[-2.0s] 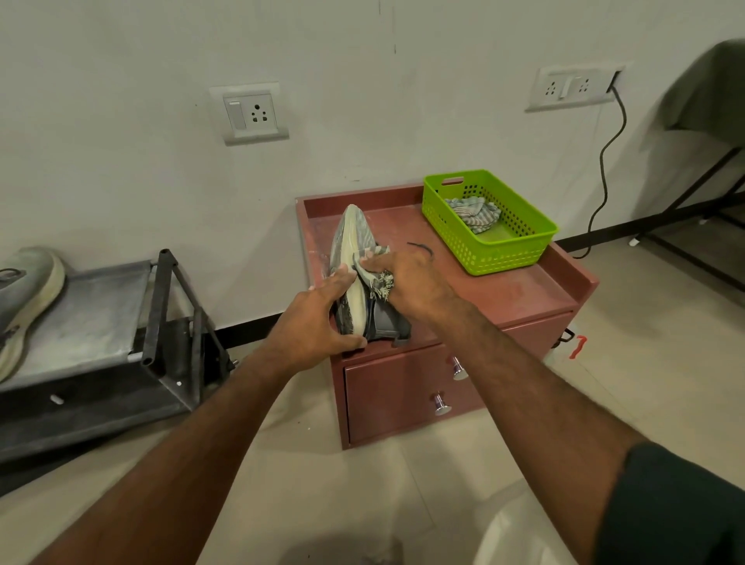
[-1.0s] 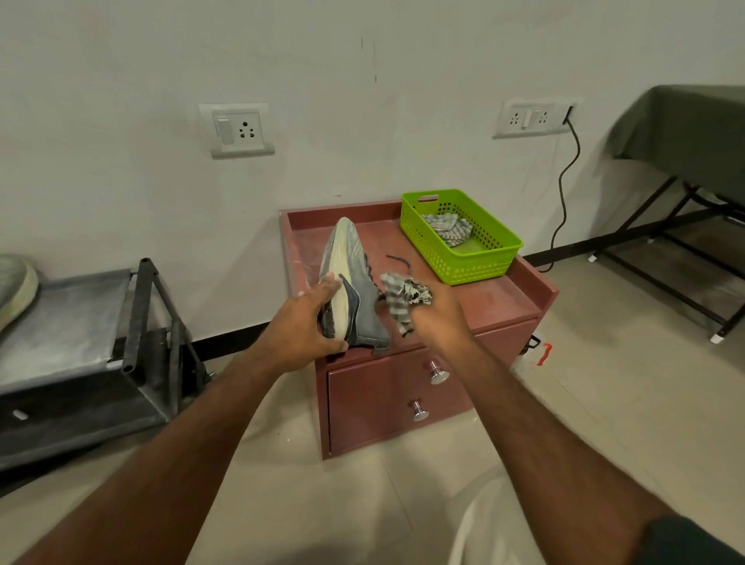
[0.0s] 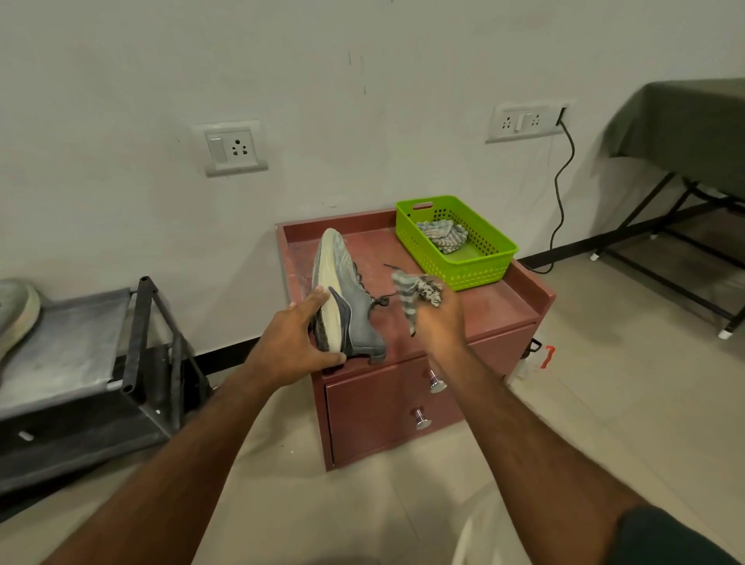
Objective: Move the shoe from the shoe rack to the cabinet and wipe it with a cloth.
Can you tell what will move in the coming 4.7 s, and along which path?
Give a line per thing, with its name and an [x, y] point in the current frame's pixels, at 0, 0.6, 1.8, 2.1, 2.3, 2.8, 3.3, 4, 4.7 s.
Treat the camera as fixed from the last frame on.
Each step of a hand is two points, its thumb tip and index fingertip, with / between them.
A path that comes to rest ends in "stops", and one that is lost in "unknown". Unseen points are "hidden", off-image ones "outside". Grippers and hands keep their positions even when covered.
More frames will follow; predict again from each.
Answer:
grey sneaker: [343, 296] [347, 277] [407, 281] [400, 300] [407, 308] [396, 311] [365, 305] [380, 308] [363, 301]
grey and white striped cloth: [416, 294] [392, 297] [395, 297] [407, 291] [449, 278] [459, 277] [420, 271] [396, 328] [387, 292]
left hand: [348, 361]/[326, 288] [365, 354]/[338, 287] [361, 325]/[353, 259] [381, 328]/[345, 308] [391, 331]/[355, 319] [369, 323]/[347, 344] [372, 349]/[348, 300] [401, 386]/[371, 318] [372, 374]/[364, 327]
right hand: [400, 294]/[398, 282] [390, 303]/[388, 287] [416, 317]/[402, 291] [422, 307]/[406, 281] [446, 287]/[441, 267] [450, 287]/[456, 283] [421, 288]/[423, 254] [397, 339]/[379, 322] [392, 312]/[381, 284]

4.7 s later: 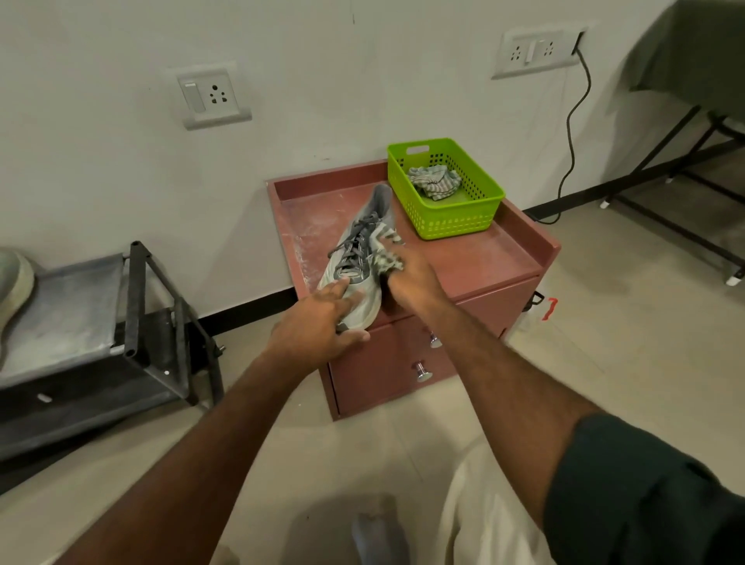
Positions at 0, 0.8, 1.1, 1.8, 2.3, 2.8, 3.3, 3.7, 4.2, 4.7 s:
grey sneaker: [359, 259] [351, 242] [348, 244] [350, 246] [356, 246] [352, 255] [357, 241] [355, 245] [360, 247] [362, 249]
grey and white striped cloth: [384, 248] [381, 282] [422, 228] [411, 214] [404, 212] [379, 230] [366, 255] [385, 255] [408, 254] [425, 242]
left hand: [370, 332]/[361, 285] [362, 322]/[344, 289] [354, 307]/[340, 271] [346, 305]/[330, 275] [348, 307]/[335, 279] [349, 308]/[337, 279] [348, 307]/[337, 283] [346, 306]/[332, 282] [348, 311]/[338, 283] [347, 313]/[336, 287]
right hand: [389, 269]/[377, 240] [384, 276]/[374, 286] [415, 241]/[409, 219] [396, 226]/[393, 195] [400, 222]/[392, 210] [392, 227]/[381, 219] [375, 261]/[365, 253] [396, 281]/[363, 246] [400, 263]/[391, 239] [426, 237]/[420, 225]

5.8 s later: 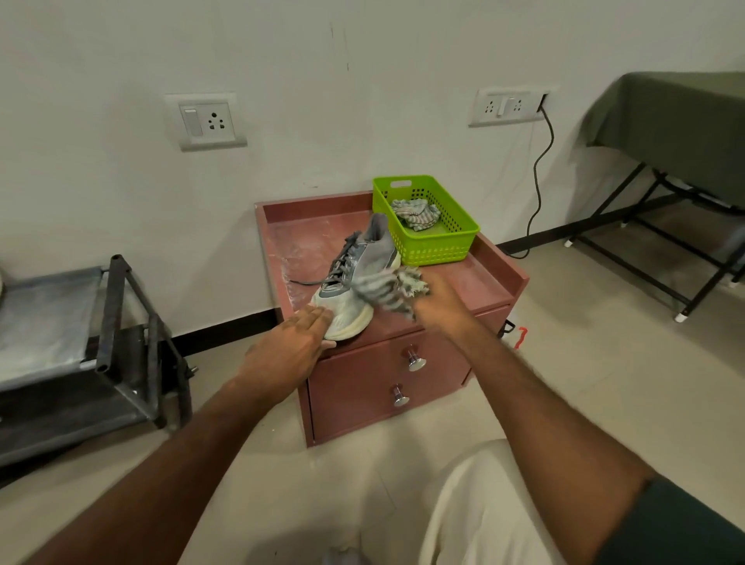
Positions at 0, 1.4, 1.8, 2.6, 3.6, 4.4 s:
grey and white striped cloth: [390, 289] [394, 273] [371, 314] [367, 317] [412, 237] [383, 224]
left hand: [333, 340]/[330, 309] [332, 335]/[326, 308] [334, 333]/[327, 306] [336, 333]/[330, 305] [338, 336]/[305, 320] [343, 335]/[310, 304]
right hand: [395, 301]/[383, 281] [393, 276]/[392, 264] [381, 325]/[359, 302] [365, 318]/[353, 306] [420, 255]/[416, 220] [389, 244]/[376, 210]

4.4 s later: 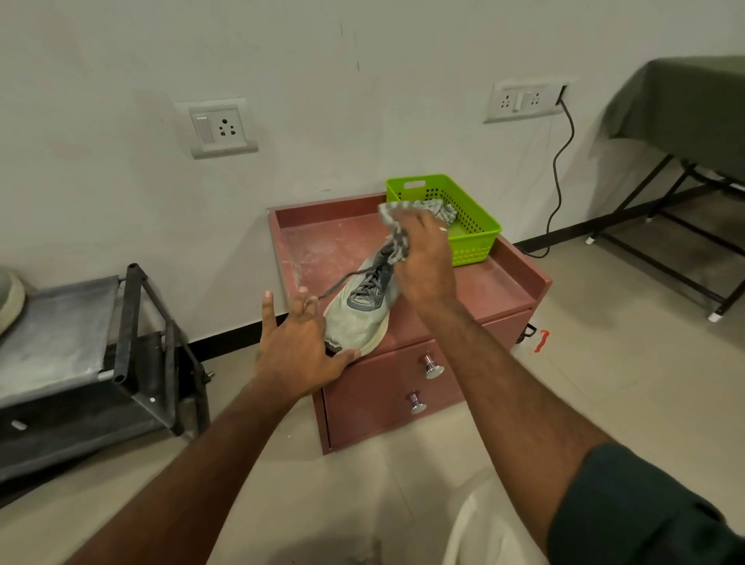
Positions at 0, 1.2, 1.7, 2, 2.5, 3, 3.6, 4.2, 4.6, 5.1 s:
grey sneaker: [367, 297] [377, 296] [373, 291] [360, 288] [385, 294] [370, 306] [387, 295] [386, 299] [373, 299] [386, 285]
grey and white striped cloth: [398, 228] [426, 241] [427, 272] [419, 288] [438, 270] [386, 263] [438, 221] [420, 246] [399, 252] [363, 318]
left hand: [358, 344]/[323, 311] [363, 345]/[316, 301] [363, 343]/[319, 283] [337, 358]/[313, 285] [370, 342]/[357, 286] [359, 329]/[361, 283] [361, 336]/[360, 281] [360, 336]/[352, 283] [351, 333]/[343, 283] [351, 348]/[336, 303]
right hand: [404, 249]/[390, 214] [425, 257]/[429, 234] [396, 283]/[409, 267] [397, 301]/[401, 282] [433, 270]/[442, 258] [405, 288]/[372, 256] [446, 252]/[445, 218] [422, 269]/[412, 240] [412, 280]/[391, 246] [377, 348]/[341, 316]

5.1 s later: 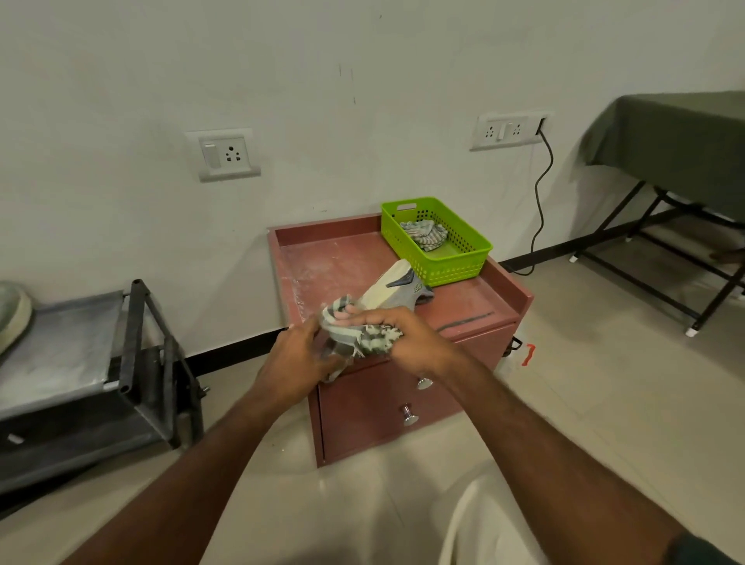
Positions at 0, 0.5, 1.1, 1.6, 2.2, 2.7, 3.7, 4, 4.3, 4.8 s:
grey sneaker: [380, 299] [357, 323] [362, 316] [375, 306] [352, 296] [335, 294] [336, 293] [330, 294] [337, 295] [350, 298]
grey and white striped cloth: [359, 330] [385, 301] [411, 306] [385, 344] [358, 346] [360, 290] [377, 259] [349, 289] [361, 286] [416, 260]
left hand: [347, 358]/[333, 316] [331, 384]/[333, 324] [331, 370]/[331, 304] [339, 369]/[344, 301] [333, 362]/[320, 286] [347, 354]/[313, 281] [335, 351]/[308, 278] [346, 359]/[306, 278] [339, 359]/[319, 280] [342, 363]/[320, 282]
right hand: [371, 358]/[338, 328] [394, 322]/[376, 285] [410, 319]/[400, 299] [392, 354]/[381, 339] [360, 352]/[342, 339] [369, 310]/[351, 279] [386, 277]/[374, 242] [361, 307]/[346, 275] [360, 306]/[363, 281] [414, 277]/[418, 258]

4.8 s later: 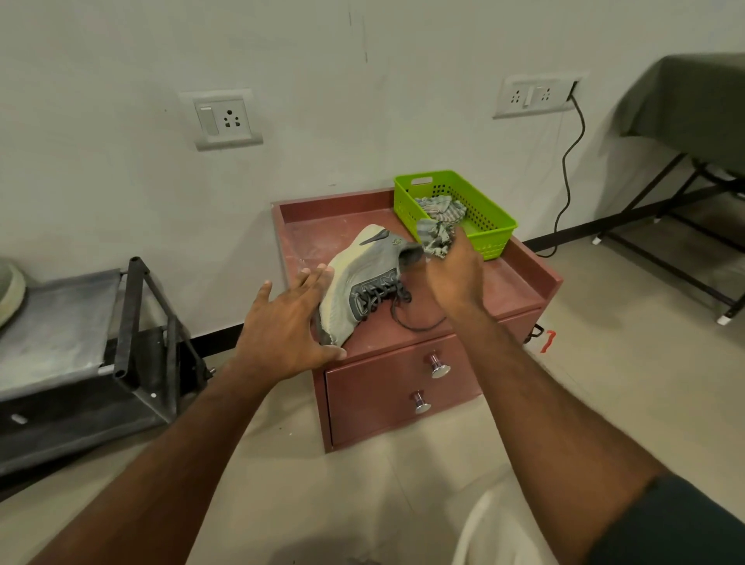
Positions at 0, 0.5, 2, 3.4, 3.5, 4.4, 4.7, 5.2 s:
grey sneaker: [361, 280] [344, 270] [346, 285] [360, 282] [360, 282] [368, 281] stops
grey and white striped cloth: [434, 238] [353, 308] [397, 316] [408, 327] [409, 331] [413, 326] [471, 279] [424, 299]
left hand: [351, 351]/[328, 261] [344, 343]/[310, 263] [375, 360]/[365, 302] [379, 341]/[369, 303] stops
right hand: [431, 257]/[437, 236] [350, 323]/[336, 312] [423, 341]/[386, 316] [426, 359]/[389, 324] [424, 364]/[391, 326] [415, 329]/[400, 324] [466, 287]/[459, 268] [432, 276]/[425, 282]

